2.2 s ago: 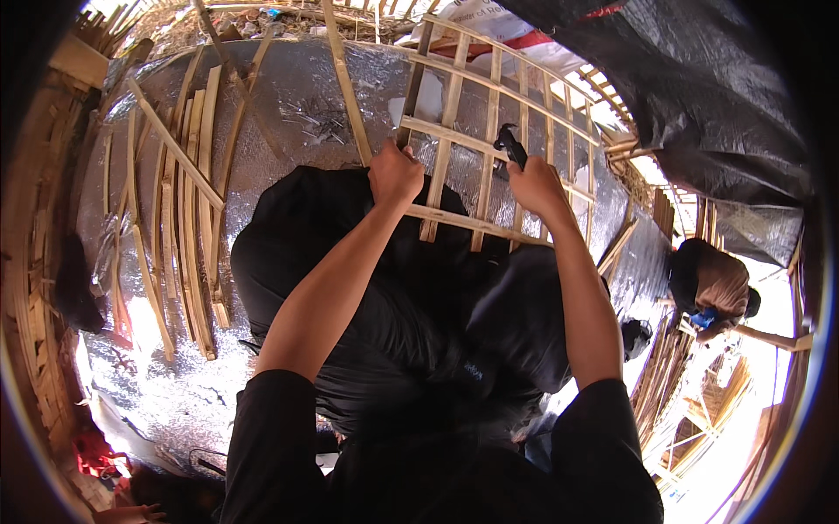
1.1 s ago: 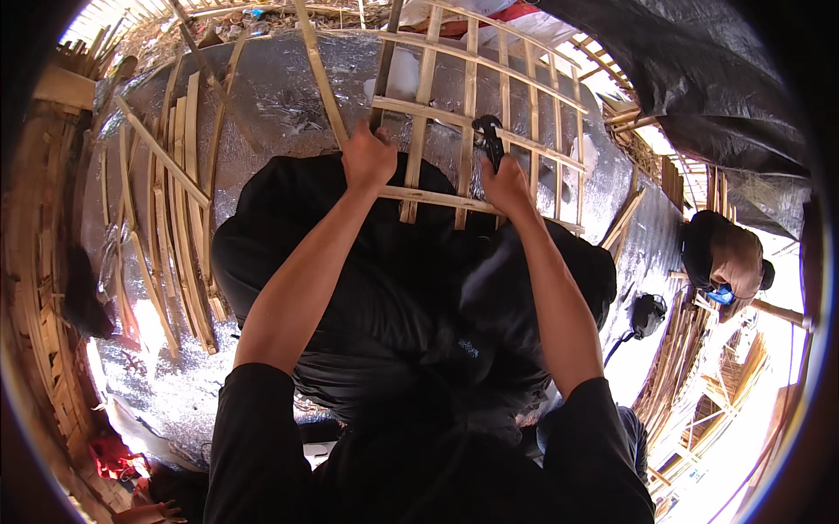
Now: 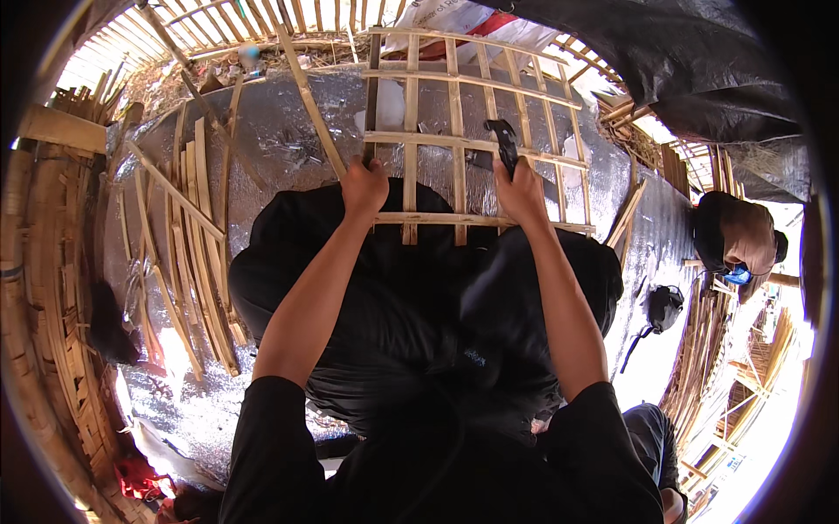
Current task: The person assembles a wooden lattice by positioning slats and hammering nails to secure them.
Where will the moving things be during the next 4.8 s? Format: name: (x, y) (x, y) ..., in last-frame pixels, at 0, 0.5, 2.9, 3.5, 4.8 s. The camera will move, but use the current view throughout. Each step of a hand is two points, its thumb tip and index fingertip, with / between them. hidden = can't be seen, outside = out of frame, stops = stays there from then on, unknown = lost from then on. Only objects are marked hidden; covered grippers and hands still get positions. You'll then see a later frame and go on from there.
bamboo lattice panel: (475, 126) (504, 113) (512, 129) (509, 134) (499, 127)
black claw hammer: (506, 147) (542, 162) (518, 180) (503, 140) (485, 138)
left hand: (376, 162)/(370, 167) (387, 142)/(387, 151) (426, 162)/(425, 173) (431, 136)/(426, 156) (433, 146)/(443, 159)
right hand: (495, 167)/(510, 175) (528, 174)/(533, 186) (515, 195)/(522, 196) (489, 162)/(500, 172) (469, 163)/(484, 170)

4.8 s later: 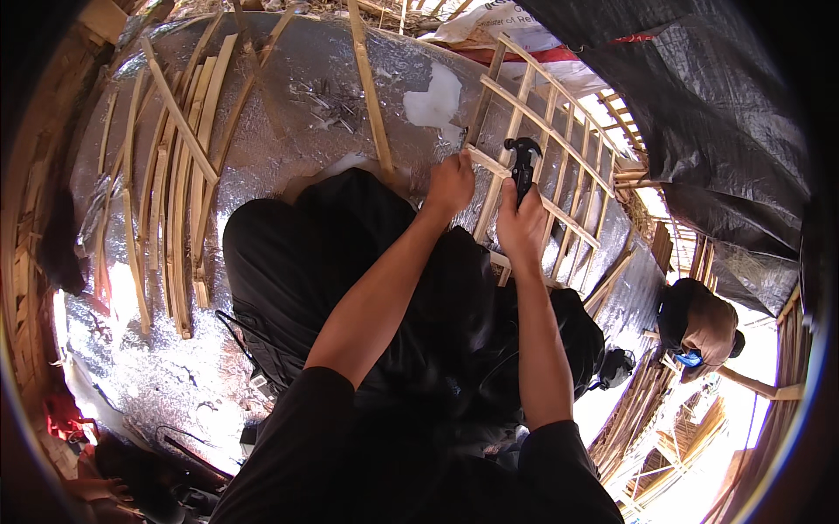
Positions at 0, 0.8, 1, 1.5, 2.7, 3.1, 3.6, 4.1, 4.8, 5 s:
bamboo lattice panel: (537, 160) (541, 170) (544, 173) (538, 169) (552, 174) (557, 182) (555, 182) (559, 181) (560, 174) (560, 173)
black claw hammer: (523, 166) (534, 172) (542, 173) (524, 182) (543, 214) (552, 219) (512, 173) (526, 163) (553, 138) (541, 142)
left hand: (467, 154)/(468, 169) (489, 154)/(462, 161) (491, 158)/(465, 164) (487, 155)/(461, 160) (490, 154)/(468, 166) (496, 159)/(467, 182) (476, 151)/(467, 184) stops
right hand: (500, 186)/(509, 196) (528, 187)/(541, 195) (525, 193)/(536, 199) (522, 190)/(529, 206) (533, 221)/(530, 230) (540, 224)/(544, 230) (508, 185)/(515, 191) (520, 167)/(520, 185) (527, 158)/(535, 176) (532, 154)/(538, 169)

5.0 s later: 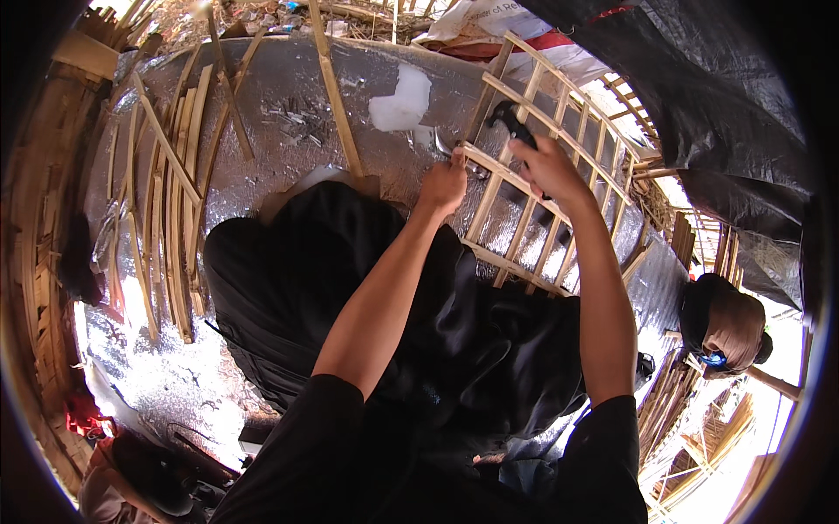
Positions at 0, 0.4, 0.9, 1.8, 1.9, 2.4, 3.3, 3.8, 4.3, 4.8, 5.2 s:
black claw hammer: (516, 128) (501, 174) (506, 145) (507, 146) (532, 114) (508, 146) (525, 115) (523, 108) (533, 106) (522, 128) (502, 162)
right hand: (508, 142)/(517, 158) (493, 184)/(508, 187) (501, 158)/(511, 173) (513, 142)/(521, 160) (509, 143)/(519, 160) (515, 143)/(522, 161) (512, 133)/(524, 152) (514, 133)/(523, 149) (518, 140)/(529, 149) (515, 152)/(525, 155) (505, 163)/(514, 165)

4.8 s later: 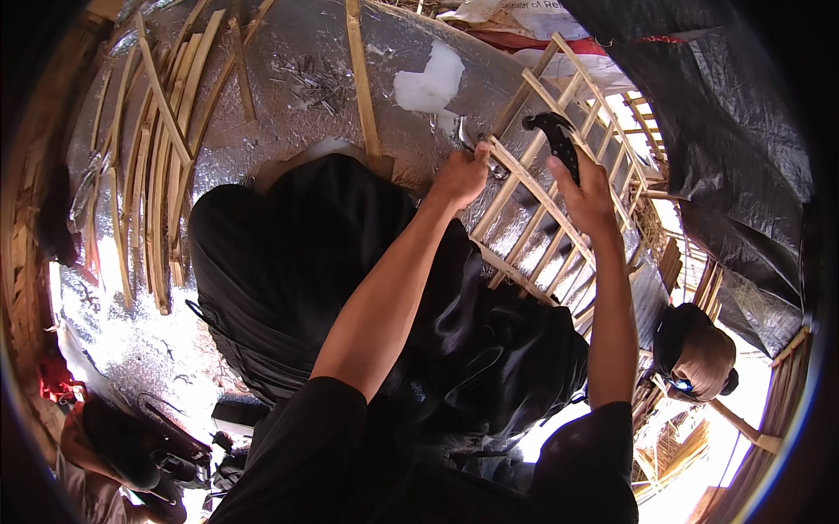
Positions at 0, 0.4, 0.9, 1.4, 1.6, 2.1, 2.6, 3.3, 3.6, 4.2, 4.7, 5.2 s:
bamboo lattice panel: (566, 168) (571, 170) (569, 170) (567, 172) (564, 168) (560, 168) (555, 184) (571, 179) (625, 172) (669, 95) (475, 220) (477, 193)
black claw hammer: (560, 141) (531, 171) (524, 175) (529, 167) (546, 153) (535, 160) (604, 289) (599, 315) stops
left hand: (490, 145)/(482, 177) (489, 144)/(481, 175) (489, 137)/(486, 169) (488, 144)/(488, 177) (479, 143)/(482, 174) (483, 140)/(483, 171) (492, 142)/(472, 172) (497, 151)/(467, 184) (524, 202)/(484, 218) (515, 290)/(473, 262) (364, 340)/(333, 313) (227, 315)/(233, 318)
right hand: (547, 164)/(554, 168) (534, 172)/(540, 175) (523, 179)/(532, 181) (522, 176)/(534, 179) (526, 170)/(537, 179) (515, 176)/(527, 183) (593, 286)/(590, 293) (560, 273)/(574, 269) (594, 268)/(583, 260) (661, 342)/(640, 289) (606, 328)/(607, 311) (496, 275)/(537, 261)

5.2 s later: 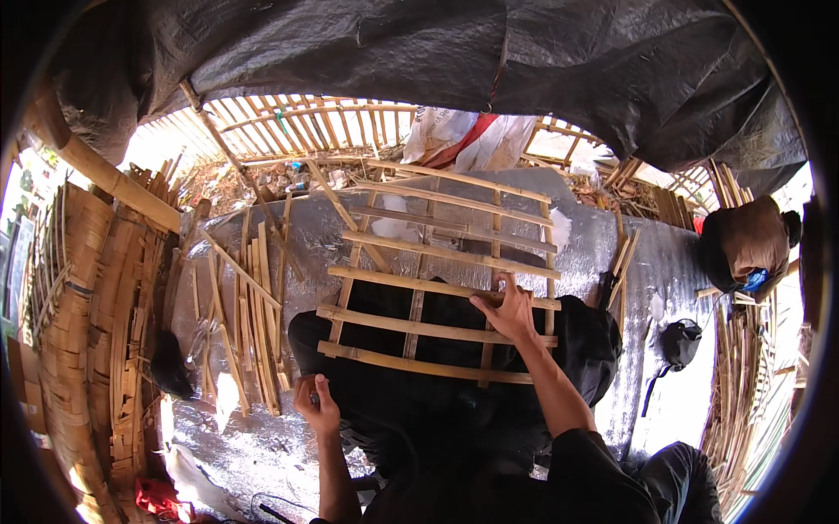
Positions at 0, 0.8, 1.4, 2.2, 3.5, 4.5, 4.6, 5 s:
bamboo lattice panel: (448, 269) (552, 226) (617, 377) (610, 381) (610, 381) (666, 352) (669, 349) (672, 336)
left hand: (316, 375)/(321, 383) (306, 283)/(336, 285) (326, 263)/(337, 271) (329, 265)/(342, 269) (348, 319)/(357, 306) (392, 262)/(399, 255) (378, 266)/(384, 256) (286, 281)/(296, 278)
right hand: (472, 301)/(497, 279) (614, 275)/(620, 282) (620, 416)/(615, 430) (623, 365)/(645, 366) (554, 297)/(565, 291) (621, 350)/(650, 335) (632, 353)/(660, 338) (611, 290)/(627, 277)

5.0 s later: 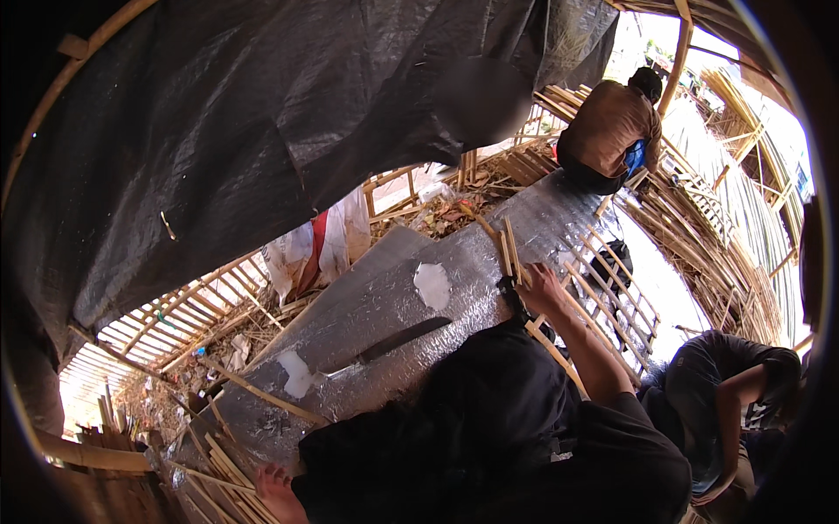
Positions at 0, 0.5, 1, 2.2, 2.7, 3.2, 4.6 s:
bamboo lattice panel: (596, 308) (628, 308) (628, 308) (628, 308) (628, 308) (628, 308) (626, 284)
short pale bamboo slat: (214, 479) (214, 479) (219, 475) (256, 353) (264, 348) (277, 362) (278, 414)
long bamboo slat: (269, 397) (269, 397) (269, 397) (297, 306) (321, 286) (326, 296) (346, 342)
left hand: (258, 472)/(264, 463) outside (244, 485)/(234, 495) (294, 419)/(319, 407) (306, 401)/(341, 399) (306, 404)/(339, 400) (299, 428)/(305, 430)
right hand: (522, 291)/(529, 267) (390, 358)/(381, 333) (396, 377)/(384, 364) (360, 421)/(351, 411) (374, 398)/(371, 382) (368, 401)/(366, 396) (598, 304)/(618, 288)

